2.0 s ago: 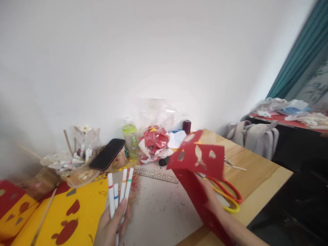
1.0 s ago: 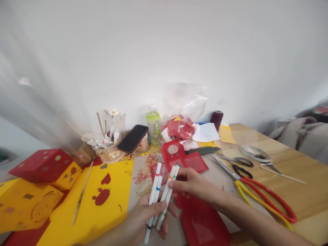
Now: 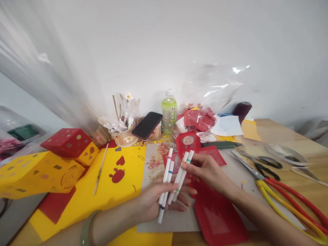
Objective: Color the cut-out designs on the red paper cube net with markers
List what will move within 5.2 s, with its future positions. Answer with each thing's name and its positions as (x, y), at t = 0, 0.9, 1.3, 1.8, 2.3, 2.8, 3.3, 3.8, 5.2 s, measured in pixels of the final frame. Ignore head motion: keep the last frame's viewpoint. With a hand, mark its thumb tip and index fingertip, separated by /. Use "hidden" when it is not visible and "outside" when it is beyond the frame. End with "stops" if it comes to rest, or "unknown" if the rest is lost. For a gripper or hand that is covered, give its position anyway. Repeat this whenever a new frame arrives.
bunch of white markers: (168, 183) (172, 173) (175, 174) (205, 234) (205, 233) stops
white marker with green band: (183, 176) (201, 174) (236, 157) (220, 168) (222, 178) stops
left hand: (181, 184)/(188, 182) (182, 189)/(179, 183) (183, 187)/(181, 194) (188, 207)/(196, 206) (187, 209)/(190, 202) stops
right hand: (181, 165)/(183, 170) (183, 170)/(185, 182) (214, 152)/(219, 166) (199, 167)/(205, 174) (200, 174)/(208, 179) (200, 174)/(208, 180) (200, 176)/(208, 181) (200, 177)/(208, 181) (201, 174)/(208, 180)

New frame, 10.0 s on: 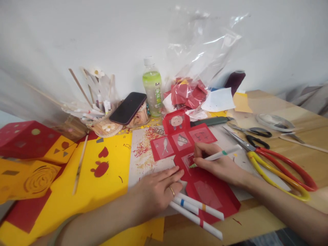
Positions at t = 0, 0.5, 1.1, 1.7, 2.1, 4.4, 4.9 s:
bunch of white markers: (197, 211) (197, 211) (197, 211) (197, 211) (197, 211) (190, 214) (189, 216)
left hand: (179, 190)/(182, 183) (179, 190)/(183, 183) (179, 191)/(183, 182) (179, 190)/(183, 183) (179, 190)/(183, 183) (184, 204)/(195, 195) (185, 208)/(186, 195)
right hand: (194, 159)/(205, 162) (194, 157)/(204, 160) (193, 157)/(203, 160) (192, 153)/(201, 157) (191, 154)/(200, 159) unknown

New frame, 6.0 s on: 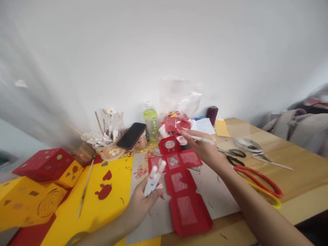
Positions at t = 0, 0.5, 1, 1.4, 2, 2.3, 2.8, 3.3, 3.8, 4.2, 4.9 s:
bunch of white markers: (154, 179) (152, 176) (154, 181) (154, 177) (151, 177) (146, 174) (146, 168) stops
white marker with green band: (199, 139) (186, 173) (178, 171) (176, 170) (166, 166) (153, 177) (153, 165) (148, 174) stops
left hand: (162, 188)/(161, 189) (164, 184)/(163, 188) (164, 188)/(163, 192) (162, 184)/(162, 189) (158, 177)/(163, 186) (154, 172)/(159, 178) (153, 169)/(154, 177) (147, 168)/(154, 176) (150, 172)/(155, 172) (148, 172)/(155, 178) (149, 173)/(154, 180)
right hand: (183, 135)/(181, 140) (168, 168)/(175, 179) (161, 168)/(170, 177) (159, 167)/(164, 179) (164, 152)/(166, 162) (151, 154)/(156, 161) (106, 145)/(100, 145) (108, 131)/(108, 131) (96, 127)/(96, 129) (108, 130)/(107, 132) (105, 136)/(101, 138)

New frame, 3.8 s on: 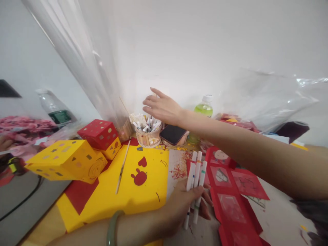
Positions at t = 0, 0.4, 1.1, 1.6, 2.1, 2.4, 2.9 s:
left hand: (205, 187)/(206, 188) (205, 188)/(208, 197) (206, 189)/(208, 199) (205, 190)/(209, 201) (205, 189)/(208, 195) (206, 187)/(208, 195) (207, 188)/(208, 191)
right hand: (148, 113)/(145, 114) (155, 119)/(152, 120) (152, 124)/(146, 124) (143, 125)/(143, 126) (147, 110)/(144, 110) (164, 106)/(163, 105) (145, 121)/(137, 116)

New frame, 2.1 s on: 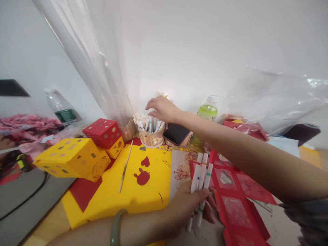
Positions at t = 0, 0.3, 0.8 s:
right hand: (150, 110)/(147, 110) (168, 106)/(166, 106) (149, 121)/(140, 116)

